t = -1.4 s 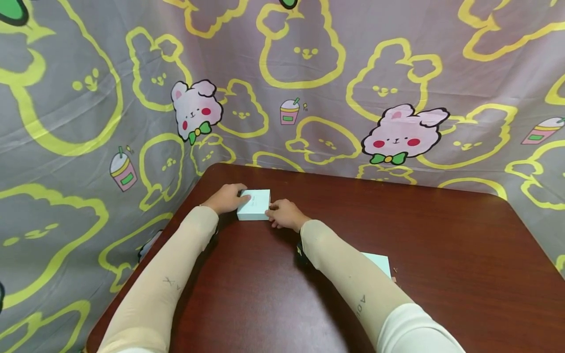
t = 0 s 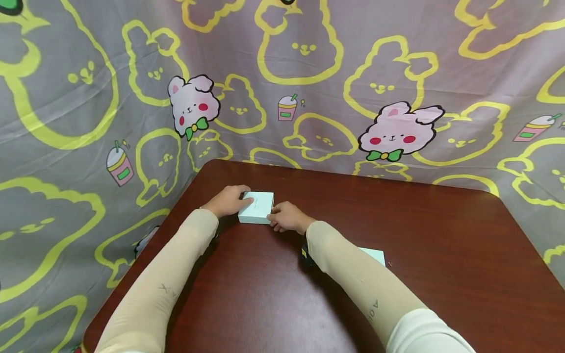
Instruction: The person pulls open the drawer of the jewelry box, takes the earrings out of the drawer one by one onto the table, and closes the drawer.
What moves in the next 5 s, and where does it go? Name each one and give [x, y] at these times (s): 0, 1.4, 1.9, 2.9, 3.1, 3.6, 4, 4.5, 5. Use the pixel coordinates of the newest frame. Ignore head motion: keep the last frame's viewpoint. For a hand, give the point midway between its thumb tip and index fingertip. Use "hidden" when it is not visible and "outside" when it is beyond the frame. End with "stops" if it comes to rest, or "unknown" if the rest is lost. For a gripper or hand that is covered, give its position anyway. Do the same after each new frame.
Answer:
mint jewelry box with sliding drawer: [256, 207] [257, 217] [256, 222] [258, 231] [260, 232] [263, 237] [264, 239] [266, 244] [267, 248]
left hand: [251, 195] [252, 204] [253, 208] [254, 218] [256, 219] [259, 223] [260, 226] [261, 231] [262, 235]
right hand: [267, 216] [268, 232] [269, 237] [272, 250] [273, 252] [277, 256] [278, 260] [281, 264] [282, 270]

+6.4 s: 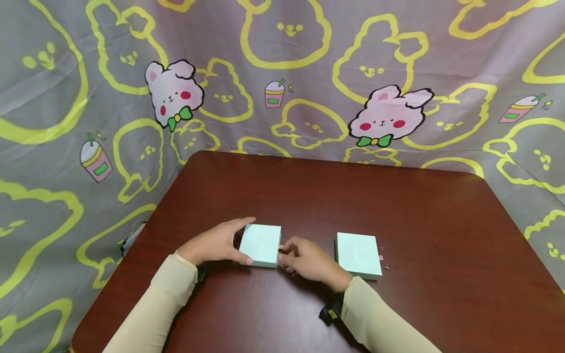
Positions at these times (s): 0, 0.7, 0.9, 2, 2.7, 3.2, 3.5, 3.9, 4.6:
left hand: [253, 240] [250, 244] [250, 243] [249, 242] [246, 242] [243, 242] [241, 242] [239, 242] [236, 241]

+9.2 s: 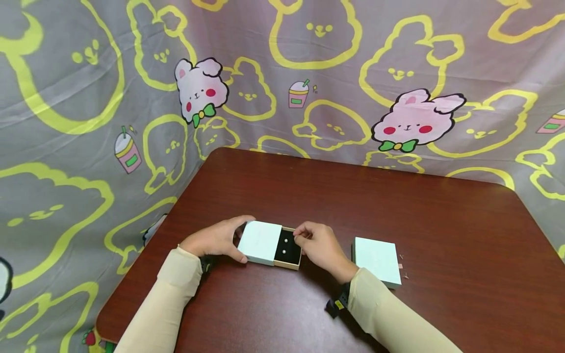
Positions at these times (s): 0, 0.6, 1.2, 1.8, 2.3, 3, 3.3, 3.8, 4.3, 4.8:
right hand: [295, 238] [292, 234] [289, 234] [284, 235] [282, 235] [281, 236] [280, 237] [281, 238] stops

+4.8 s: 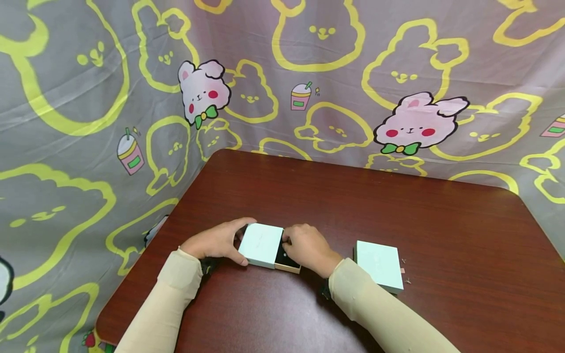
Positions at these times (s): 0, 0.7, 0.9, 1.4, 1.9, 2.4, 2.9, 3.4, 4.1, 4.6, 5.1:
right hand: [283, 244] [285, 245] [286, 245] [286, 245] [286, 245] [289, 244] [287, 242] [286, 240] [287, 239] [291, 237] [296, 237]

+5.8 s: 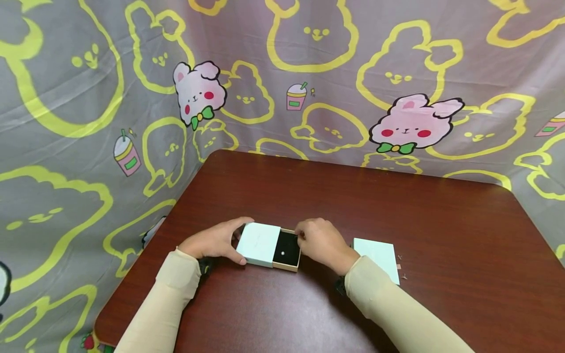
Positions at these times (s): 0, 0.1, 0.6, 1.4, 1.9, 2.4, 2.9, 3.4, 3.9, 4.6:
right hand: [298, 236] [298, 236] [301, 235] [304, 234] [307, 236] [308, 236] [312, 235] [314, 235] [318, 237] [319, 237]

